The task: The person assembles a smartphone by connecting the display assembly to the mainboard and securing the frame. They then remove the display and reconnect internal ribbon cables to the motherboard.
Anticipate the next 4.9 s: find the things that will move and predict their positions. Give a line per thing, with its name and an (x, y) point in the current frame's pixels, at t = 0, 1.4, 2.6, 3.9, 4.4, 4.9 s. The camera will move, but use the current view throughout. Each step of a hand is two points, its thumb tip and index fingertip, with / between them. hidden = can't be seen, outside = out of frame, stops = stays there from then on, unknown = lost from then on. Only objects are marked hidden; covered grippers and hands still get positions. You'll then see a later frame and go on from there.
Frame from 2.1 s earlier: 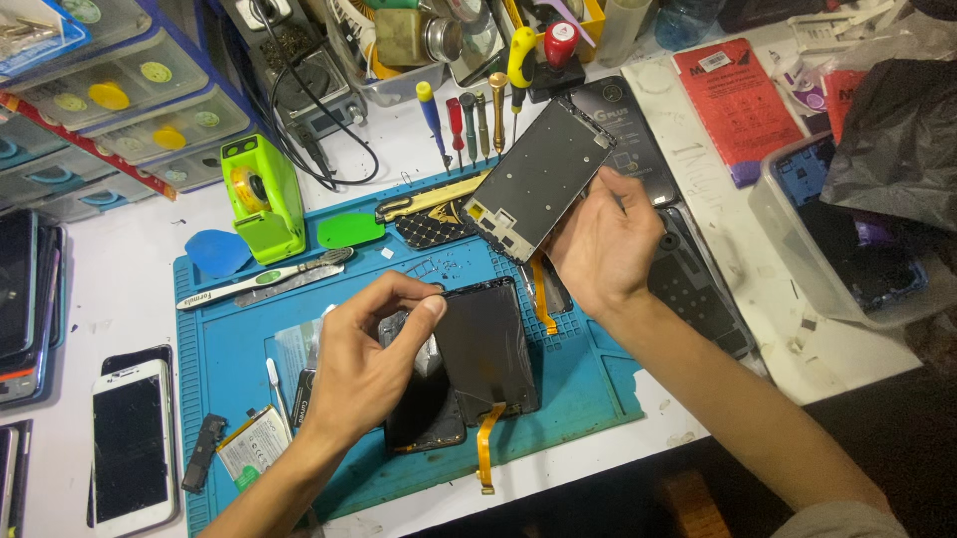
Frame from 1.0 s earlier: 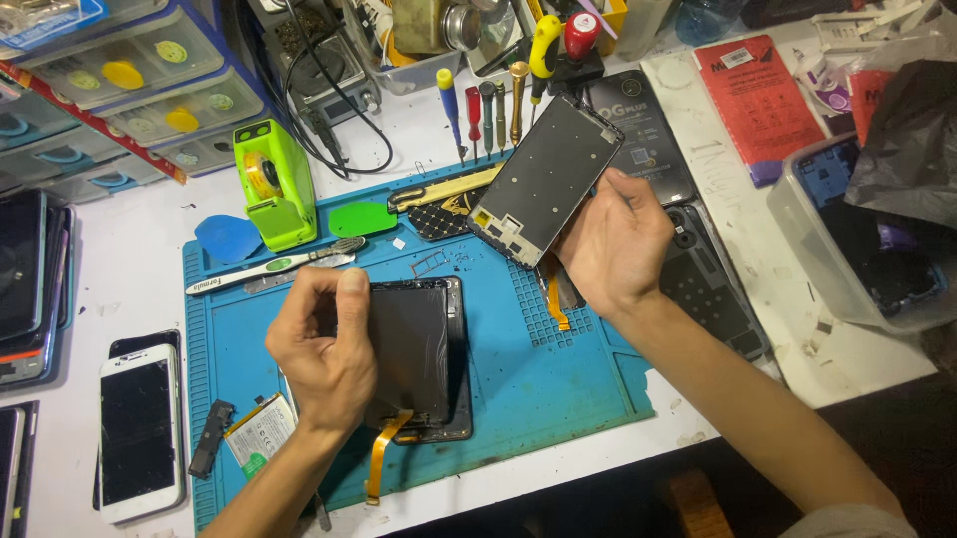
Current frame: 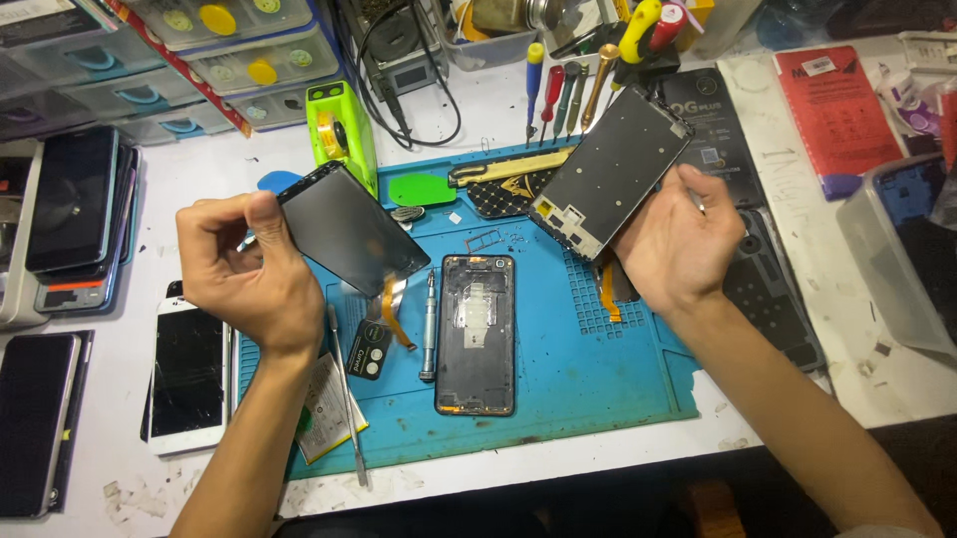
black display panel with orange ribbon cable: (350, 232) (355, 232) (359, 236) (355, 235) (342, 223) (305, 233)
phone midframe with dark metal plate: (612, 173) (603, 176) (604, 176) (602, 177) (597, 179) (582, 185)
left hand: (261, 198)/(262, 218) (296, 220)/(300, 214) (297, 227)/(315, 214) (306, 217)/(311, 204) (347, 217)/(366, 169) (227, 237)/(324, 160)
right hand: (684, 176)/(632, 139) (676, 178)/(628, 142) (673, 177)/(627, 141) (673, 176)/(627, 146) (671, 177)/(624, 139) (652, 189)/(606, 145)

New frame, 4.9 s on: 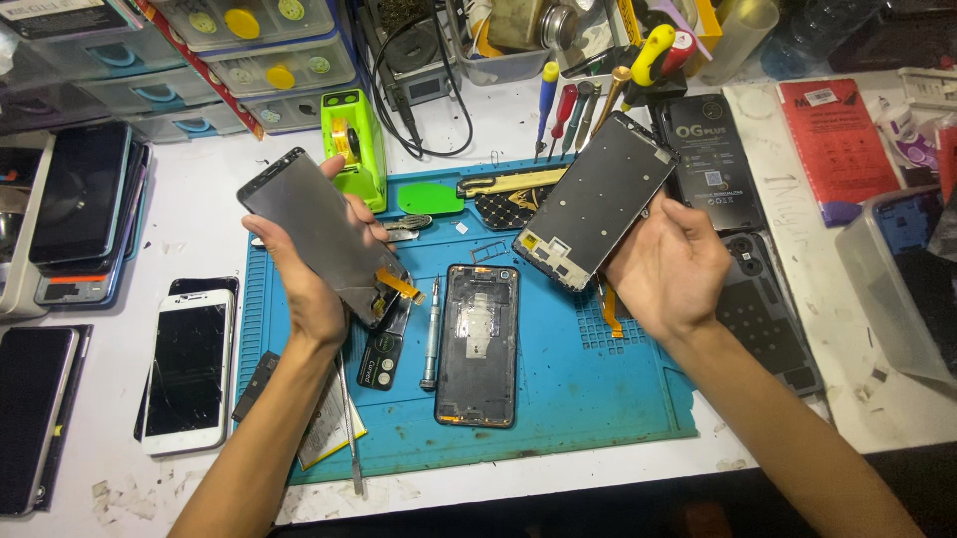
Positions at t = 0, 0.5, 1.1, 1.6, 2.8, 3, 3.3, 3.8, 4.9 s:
black display panel with orange ribbon cable: (321, 235) (318, 237) (368, 260) (382, 258) (422, 265) (423, 263) (432, 266) (439, 266) (446, 266)
phone midframe with dark metal plate: (595, 200) (568, 209) (544, 228) (541, 232) (536, 235) (538, 236) (541, 235) (545, 230) (548, 229)
left hand: (247, 235)/(343, 164) (255, 242)/(325, 173) (391, 296)/(350, 201) (428, 293)/(364, 201) (476, 289)/(389, 212) (473, 285)/(391, 211) (488, 294)/(404, 215) (490, 297)/(413, 219) (494, 295)/(426, 217)
right hand: (665, 207)/(620, 162) (637, 248)/(600, 186) (613, 302)/(575, 194) (611, 303)/(571, 195) (603, 307)/(562, 208) (604, 309)/(556, 212) (601, 311)/(561, 209) (607, 307)/(568, 202) (599, 317)/(567, 212)

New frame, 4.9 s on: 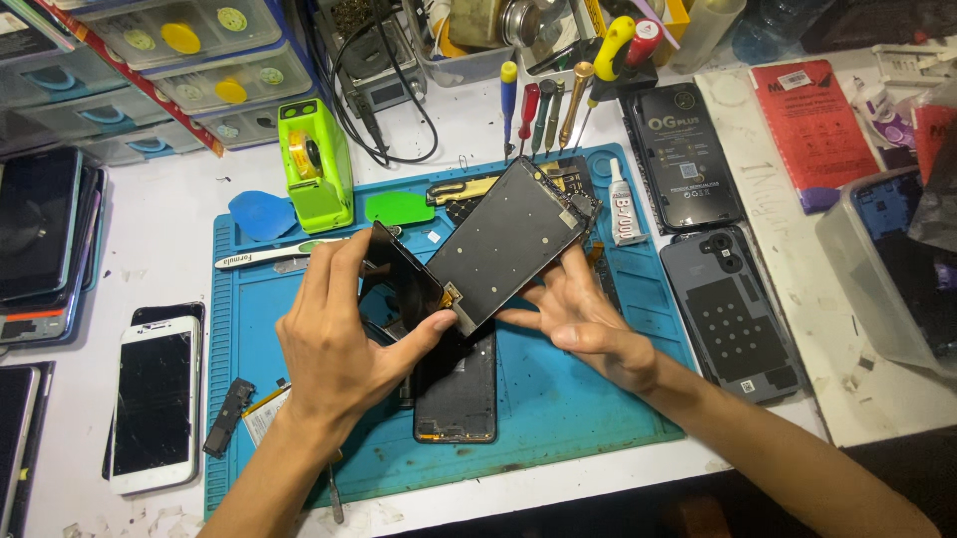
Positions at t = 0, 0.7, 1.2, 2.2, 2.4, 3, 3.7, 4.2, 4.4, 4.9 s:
black display panel with orange ribbon cable: (401, 290) (398, 286) (387, 281) (381, 287) (379, 289) (337, 312) (356, 305) (360, 294) (356, 293) (353, 291)
phone midframe with dark metal plate: (504, 245) (505, 243) (491, 261) (485, 269) (485, 270) (488, 268) (500, 252) (490, 260) (484, 270) (480, 276)
left hand: (454, 316)/(377, 240) (446, 308)/(371, 236) (440, 302)/(356, 232) (434, 309)/(351, 235) (437, 319)/(354, 236) (399, 379)/(302, 250) (424, 350)/(325, 247) (423, 331)/(323, 242) (420, 325)/(319, 238) (420, 318)/(317, 237)
right hand: (559, 338)/(526, 224) (563, 338)/(534, 217) (561, 337)/(510, 235) (553, 328)/(503, 239) (551, 329)/(502, 237) (551, 327)/(506, 235) (568, 319)/(530, 210) (564, 323)/(519, 221) (559, 328)/(505, 235) (553, 328)/(501, 238)

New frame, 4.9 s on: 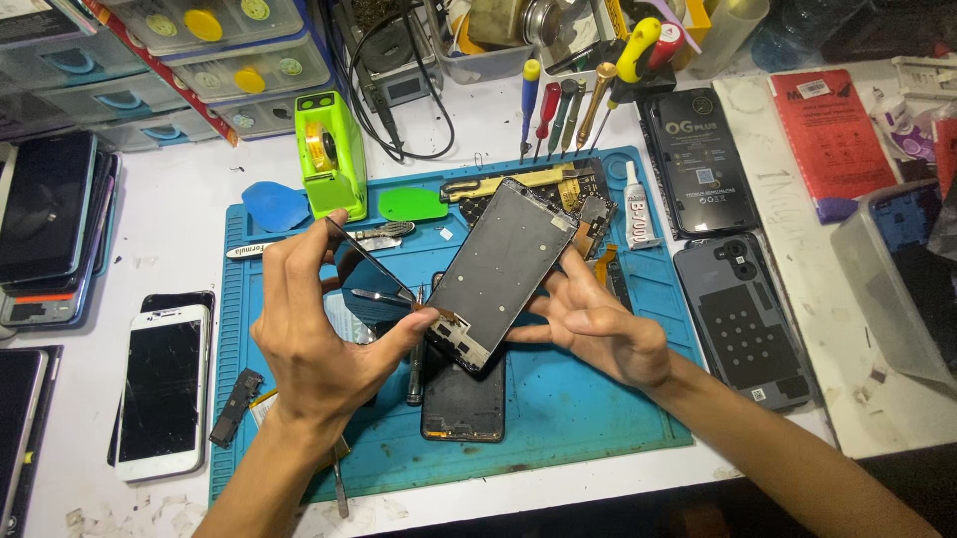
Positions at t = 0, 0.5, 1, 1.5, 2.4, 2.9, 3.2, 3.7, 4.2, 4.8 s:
black display panel with orange ribbon cable: (371, 284) (399, 293) (407, 293) (406, 289) (448, 285) (474, 252) (475, 264) (473, 257) (497, 262) (515, 261)
phone midframe with dark metal plate: (496, 273) (510, 258) (514, 257) (515, 257) (538, 233) (557, 234) (562, 234) (562, 232) (556, 248) (540, 252)
left hand: (436, 314)/(337, 229) (459, 326)/(365, 238) (468, 324)/(378, 240) (464, 310)/(367, 229) (505, 309)/(417, 223) (536, 244)/(460, 172) (545, 228)/(481, 156) (537, 231)/(466, 172) (563, 238)/(501, 153) (584, 263)/(514, 156)
right hand: (571, 328)/(517, 237) (577, 323)/(536, 218) (572, 345)/(547, 225) (573, 344)/(544, 229) (541, 342)/(551, 226) (555, 316)/(560, 208) (557, 321)/(564, 204) (550, 328)/(565, 207) (538, 341)/(558, 208) (535, 356)/(552, 299)

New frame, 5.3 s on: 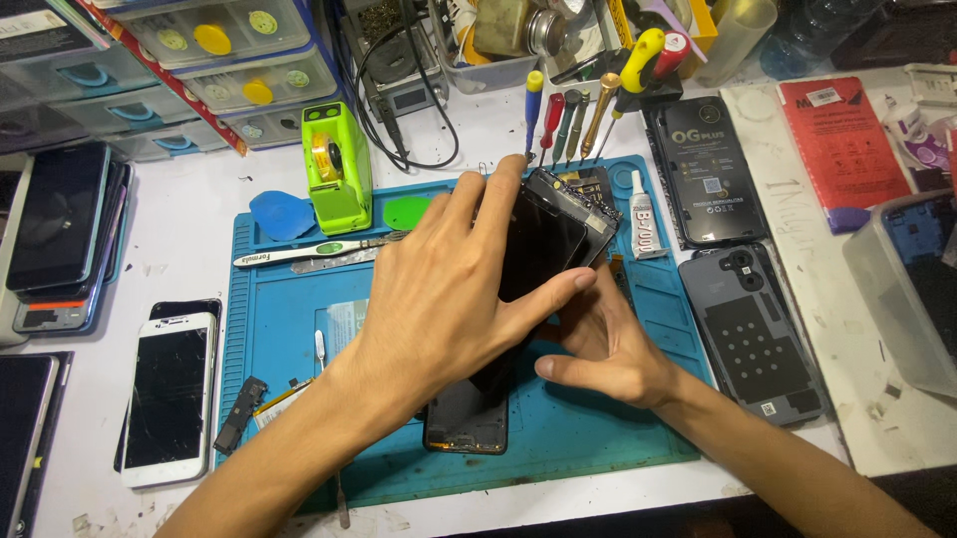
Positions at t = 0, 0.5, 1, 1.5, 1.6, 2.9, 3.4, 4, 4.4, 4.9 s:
black display panel with orange ribbon cable: (520, 276) (523, 276) (528, 276) (530, 279) (530, 278) (532, 296) (530, 307) (532, 307) (531, 304) (560, 299)
phone midframe with dark metal plate: (546, 262) (540, 265) (539, 271) (538, 274) (538, 273) (534, 295) (533, 306) (534, 307) (533, 304) (564, 296)
left hand: (587, 278)/(519, 171) (594, 284)/(523, 162) (596, 286)/(528, 166) (599, 290)/(533, 165) (598, 291)/(533, 165) (620, 320)/(533, 166) (529, 249)/(524, 238) (537, 239)/(510, 266) (536, 237)/(507, 269) (557, 268)/(534, 276)
right hand: (542, 371)/(558, 304) (538, 377)/(547, 319) (536, 382)/(532, 326) (536, 386)/(535, 325) (535, 386)/(536, 327) (526, 400)/(509, 344) (535, 331)/(511, 277) (536, 333)/(513, 276) (535, 326)/(514, 296) (631, 303)/(597, 271)

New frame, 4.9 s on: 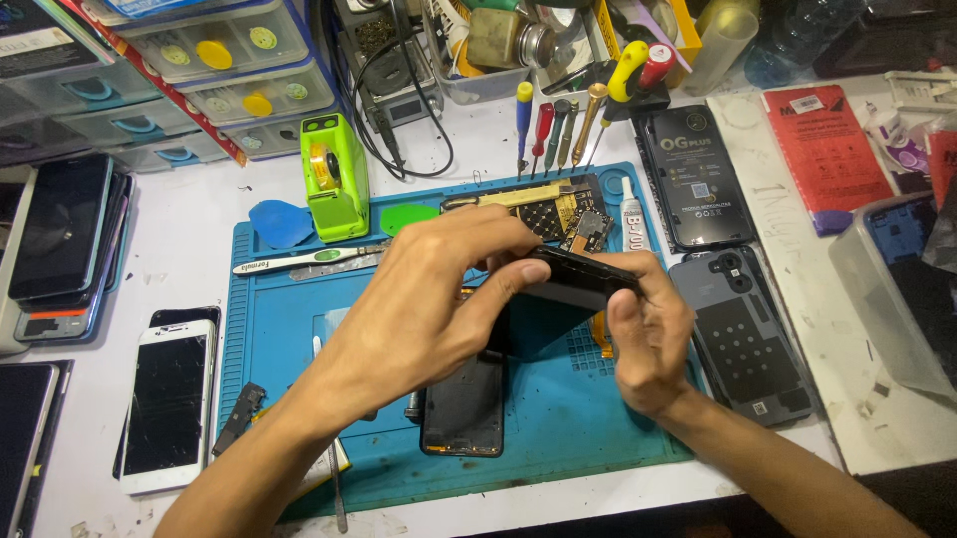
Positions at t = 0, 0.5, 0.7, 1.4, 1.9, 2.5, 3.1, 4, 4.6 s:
black display panel with orange ribbon cable: (553, 302) (545, 305) (543, 306) (559, 276) (564, 258) (566, 218) (591, 198) stops
phone midframe with dark metal plate: (556, 299) (548, 303) (546, 303) (559, 276) (564, 258) (566, 218) (591, 198) stops
left hand: (548, 270)/(527, 279) (552, 262)/(520, 287) (549, 261)/(520, 287) (532, 300)/(480, 302) (525, 267)/(474, 296) (509, 215)/(489, 269) (529, 282)/(463, 279) (526, 266)/(462, 278) (526, 262)/(484, 294)
right hand: (622, 305)/(589, 275) (621, 289)/(595, 288) (618, 286)/(596, 292) (610, 260)/(611, 250) (622, 265)/(613, 212) (553, 305)/(547, 273) (572, 283)/(573, 263) (572, 280)/(567, 244) (569, 286)/(564, 246)

